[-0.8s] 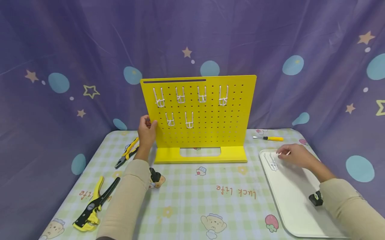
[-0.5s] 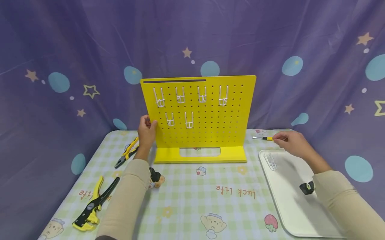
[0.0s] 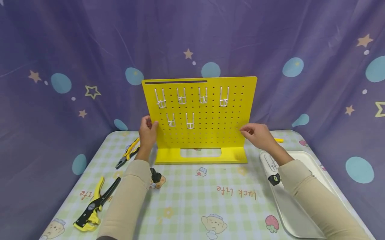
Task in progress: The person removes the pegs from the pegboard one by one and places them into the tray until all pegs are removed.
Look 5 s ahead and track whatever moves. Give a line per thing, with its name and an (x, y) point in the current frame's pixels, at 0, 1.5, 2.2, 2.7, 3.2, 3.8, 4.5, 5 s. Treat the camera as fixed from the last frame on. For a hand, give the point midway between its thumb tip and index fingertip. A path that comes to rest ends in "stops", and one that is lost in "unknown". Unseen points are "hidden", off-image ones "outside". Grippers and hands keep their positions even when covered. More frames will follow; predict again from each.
white wire peg hook: (190, 123) (190, 123) (190, 123) (190, 122) (189, 121) (202, 124) (228, 133) (258, 139)
right hand: (236, 132) (185, 125) (185, 125) (185, 124) (184, 123) (197, 127) (223, 135) (255, 142)

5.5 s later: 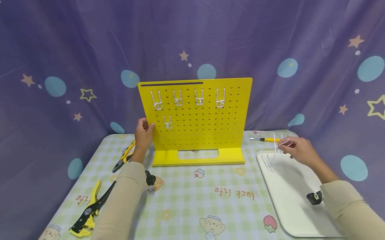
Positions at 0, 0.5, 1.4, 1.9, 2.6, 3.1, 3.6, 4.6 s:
white wire peg hook: (278, 144) (281, 160) (281, 162) stops
right hand: (274, 147) (278, 160) (276, 163) (278, 162) (281, 143) (250, 135) (219, 129) (170, 128)

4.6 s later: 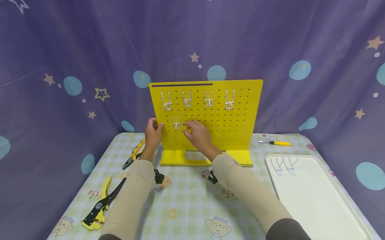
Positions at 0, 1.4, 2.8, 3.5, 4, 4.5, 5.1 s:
white wire peg hook: (177, 123) (176, 124) (189, 127) (213, 134) (237, 138) (263, 141) (301, 146)
right hand: (178, 128) (172, 124) (185, 128) (209, 136) (232, 139) (259, 142) (295, 147)

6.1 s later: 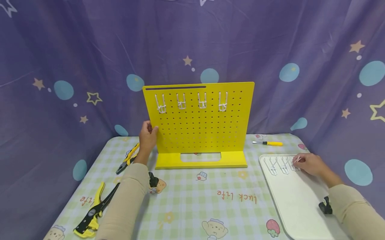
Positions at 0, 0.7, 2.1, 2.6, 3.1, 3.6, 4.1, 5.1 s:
white wire peg hook: (223, 103) (223, 103) (223, 103) (223, 103) (223, 104) (223, 104) (223, 104) (237, 104)
right hand: (289, 164) (293, 162) (229, 108) (220, 106) (218, 105) (218, 105) (218, 104) (232, 105)

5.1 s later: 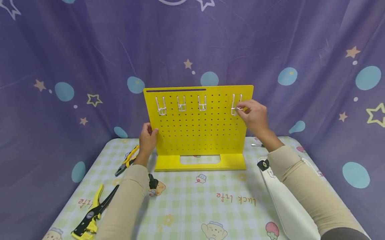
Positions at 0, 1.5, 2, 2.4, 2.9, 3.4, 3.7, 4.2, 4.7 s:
white wire peg hook: (236, 107) (304, 151) (306, 167) stops
right hand: (232, 108) (300, 153) (302, 168) (302, 170) (303, 170) (305, 164) (308, 149) (280, 129) (246, 117)

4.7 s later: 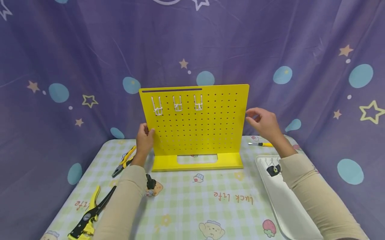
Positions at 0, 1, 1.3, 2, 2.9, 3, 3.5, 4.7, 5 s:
white wire peg hook: (199, 104) (199, 104) (198, 104) (198, 104) (198, 103) (198, 103) (205, 105) (246, 142) (256, 154)
right hand: (242, 116) (198, 106) (195, 106) (194, 106) (193, 104) (194, 104) (201, 106) (243, 143) (252, 156)

